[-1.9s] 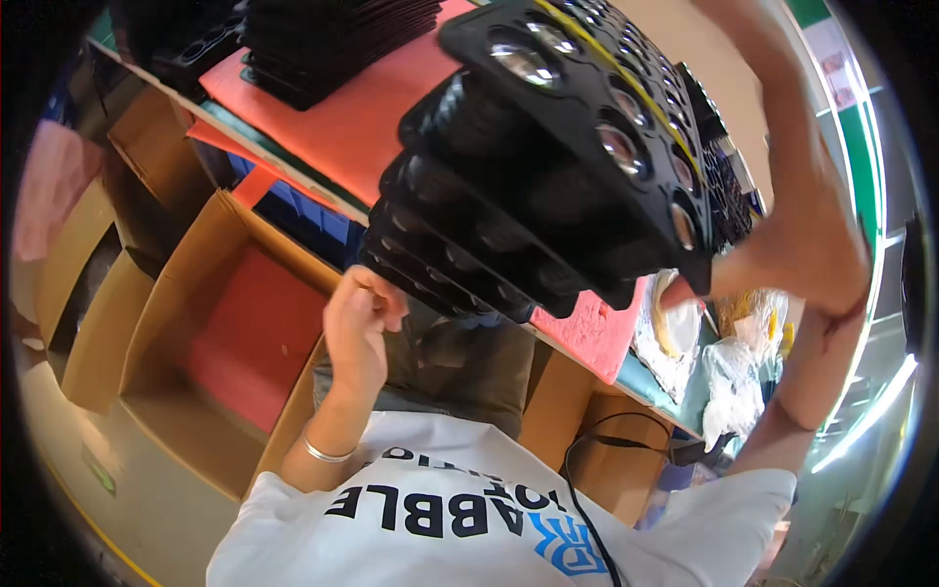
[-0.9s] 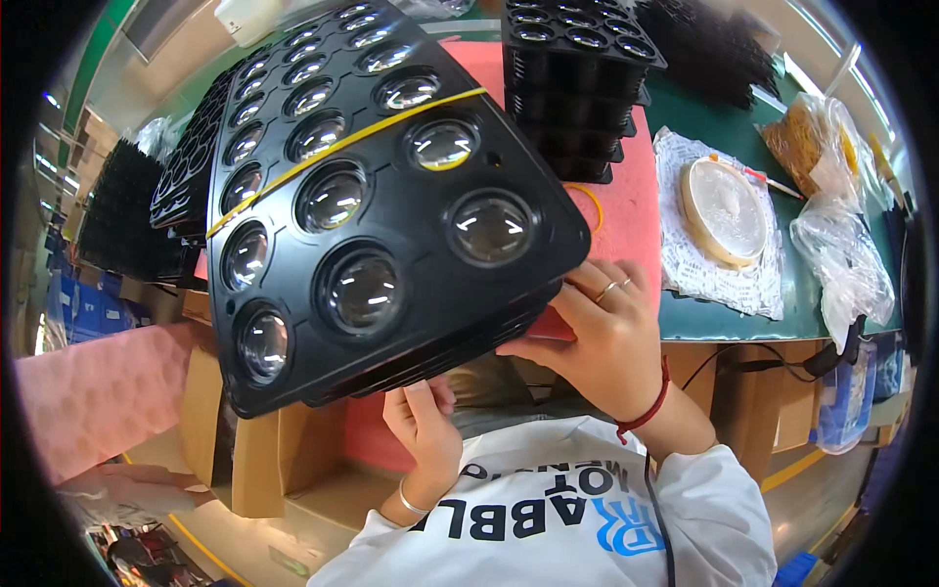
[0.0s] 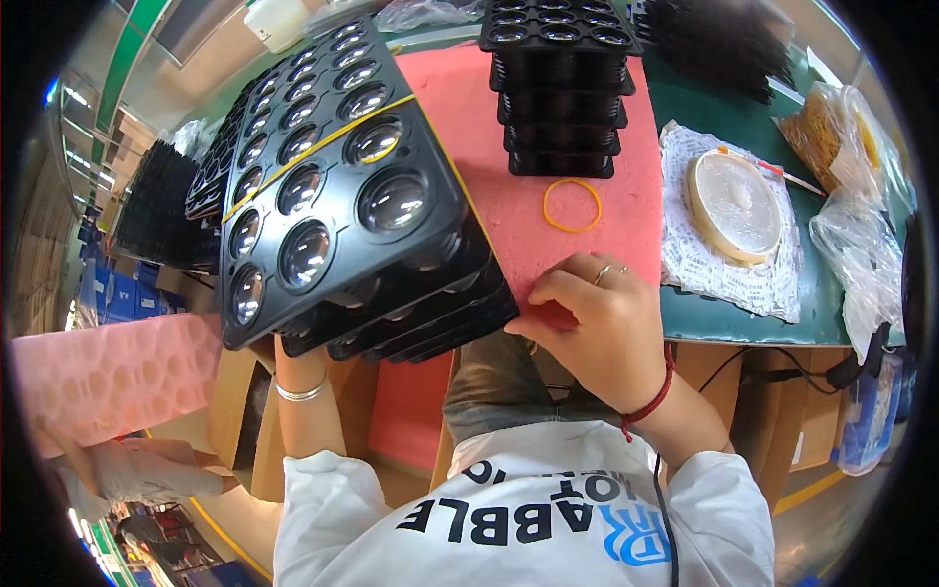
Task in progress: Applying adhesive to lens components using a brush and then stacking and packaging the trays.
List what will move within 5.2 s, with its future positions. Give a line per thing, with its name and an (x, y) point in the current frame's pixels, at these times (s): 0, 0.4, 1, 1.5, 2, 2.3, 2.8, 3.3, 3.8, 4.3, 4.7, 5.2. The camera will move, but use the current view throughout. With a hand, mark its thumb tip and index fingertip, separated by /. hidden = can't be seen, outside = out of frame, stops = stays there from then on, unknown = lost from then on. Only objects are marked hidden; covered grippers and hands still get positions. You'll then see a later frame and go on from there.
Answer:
banded stack of black lens trays: (359, 213) (372, 202) (368, 204) (410, 177) (451, 152) (457, 151) (435, 163) (380, 188) (349, 204) (340, 209) (346, 208) (366, 203)
yellow rubber band: (572, 205) (572, 205) (572, 205) (572, 205) (572, 205) (572, 205) (572, 205) (572, 205) (583, 226) (592, 248) (600, 264) (558, 288)
left hand: (267, 260)/(273, 239) (271, 211)/(278, 197) (320, 182)/(326, 166) (346, 194)/(351, 176) (345, 172)/(349, 154) (350, 176)/(355, 153) (324, 226)/(330, 207) (312, 322)/(316, 292) (392, 378)/(355, 312) (428, 381)/(350, 314) (482, 357)/(349, 323) (502, 336)/(358, 301)
right hand: (536, 322)/(556, 306) (528, 317)/(548, 314) (428, 353)/(476, 373) (464, 345)/(520, 359) (519, 319)/(576, 321) (518, 318)/(566, 309) (528, 309)/(569, 306) (531, 285)/(568, 278) (524, 236)/(547, 212) (569, 206)/(584, 200) (631, 284)/(640, 278) (592, 298)/(599, 289)

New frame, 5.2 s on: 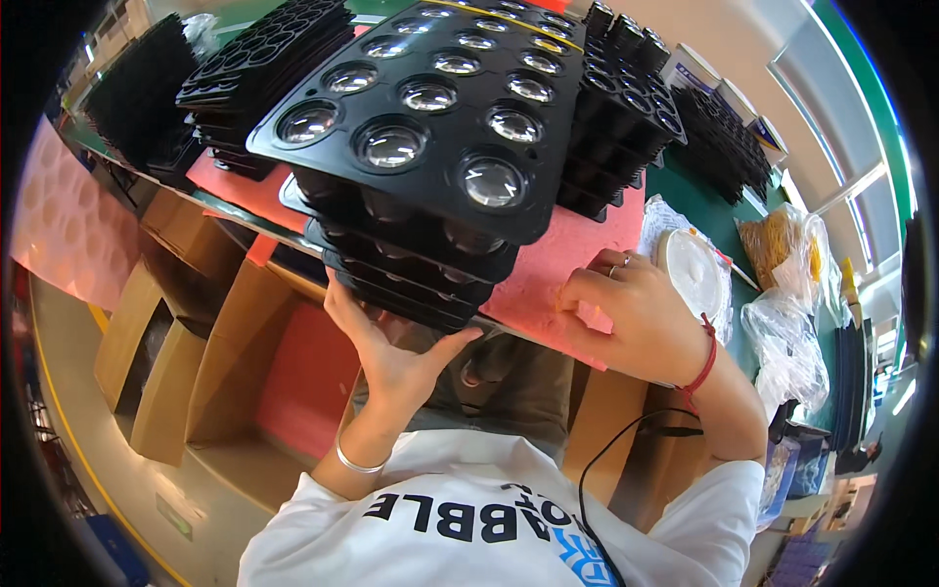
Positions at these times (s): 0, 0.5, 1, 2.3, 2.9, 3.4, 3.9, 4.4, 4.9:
banded stack of black lens trays: (433, 161) (449, 156) (449, 156) (449, 156) (449, 156) (425, 166) (398, 134) (385, 126) (366, 125)
yellow rubber band: (559, 301) (451, 433) (515, 457) (501, 79) (508, 109) (449, 92) (455, 116) (380, 90) (273, 124)
left hand: (478, 334)/(336, 260) (497, 434)/(464, 369) (413, 519)/(426, 495) (476, 323)/(446, 295) (409, 328)/(430, 333) (412, 313)/(443, 340) (348, 285)/(384, 325) (311, 259)/(334, 298) (279, 257)/(302, 263)
right hand: (576, 318)/(586, 311) (524, 441)/(521, 425) (664, 307)/(626, 289) (521, 219)/(353, 48) (217, 59)/(365, 32) outside (467, 326)/(489, 311) (402, 269)/(426, 276) (603, 284)/(630, 292)

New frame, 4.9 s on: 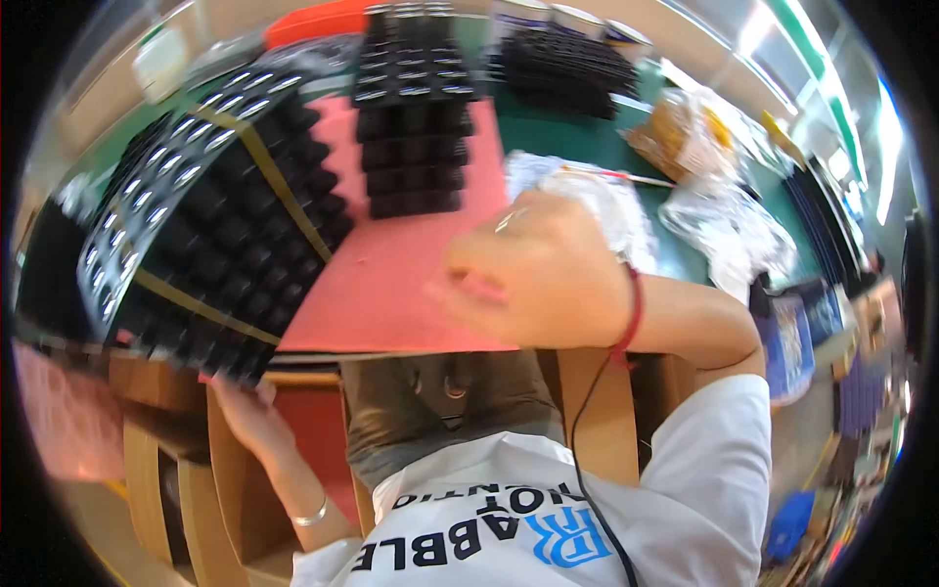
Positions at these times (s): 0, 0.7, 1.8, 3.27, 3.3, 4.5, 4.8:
yellow rubber band: (147, 279) (160, 253) stops
clear plastic bag: (726, 223) (735, 226) (391, 341) (408, 315) (409, 315) (389, 310) (412, 303)
left hand: (214, 375)/(234, 371) (336, 378)/(353, 407) (373, 384)/(324, 307) (325, 358)/(318, 340) (322, 358)/(319, 342) (310, 367)/(319, 350) (343, 380)/(333, 345)
right hand: (456, 281)/(489, 274) (781, 214)/(784, 204) (408, 248)/(420, 257) (410, 344)/(379, 320) (409, 345)/(377, 323) (397, 331)/(369, 309) (425, 327)/(389, 305)

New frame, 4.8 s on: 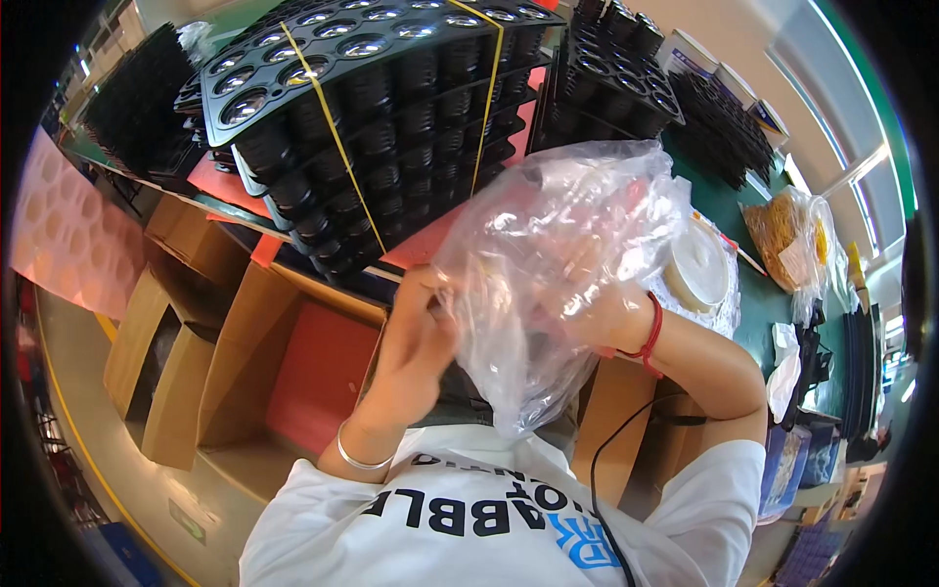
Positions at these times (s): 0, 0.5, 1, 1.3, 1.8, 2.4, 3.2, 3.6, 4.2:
clear plastic bag: (555, 271) (539, 271) (560, 253) (545, 263) (650, 234) (646, 267) (571, 218) (588, 242) (594, 280)
yellow rubber band: hidden (343, 334) (442, 219) (401, 202) (468, 219) (609, 262) (706, 351) (731, 343) hidden
left hand: (448, 316)/(454, 277) (381, 428)/(384, 404) (493, 286)/(474, 261) (455, 261)/(421, 248) (629, 382)/(625, 377) (582, 376)/(596, 330) (485, 309)/(527, 261) (516, 311)/(537, 276) (557, 333)/(576, 233)
right hand: (528, 301)/(505, 265) (509, 291)/(493, 255) (579, 303)/(580, 268) (625, 307)/(625, 275) (598, 363)/(608, 266) (621, 274)/(637, 262) (696, 353)/(710, 347) (731, 339)/(740, 331) (738, 308)/(739, 279)

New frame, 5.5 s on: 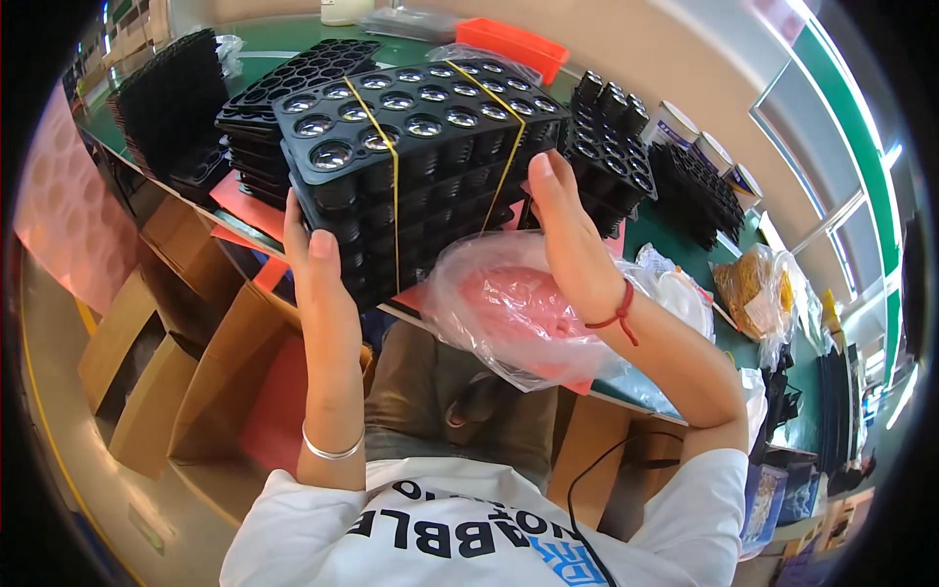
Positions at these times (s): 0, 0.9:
banded stack of black lens trays: (411, 169) (396, 150)
yellow rubber band: (395, 157) (415, 161)
left hand: (311, 223)/(303, 183) (282, 270)/(263, 183)
right hand: (539, 160)/(535, 154) (628, 155)/(557, 137)

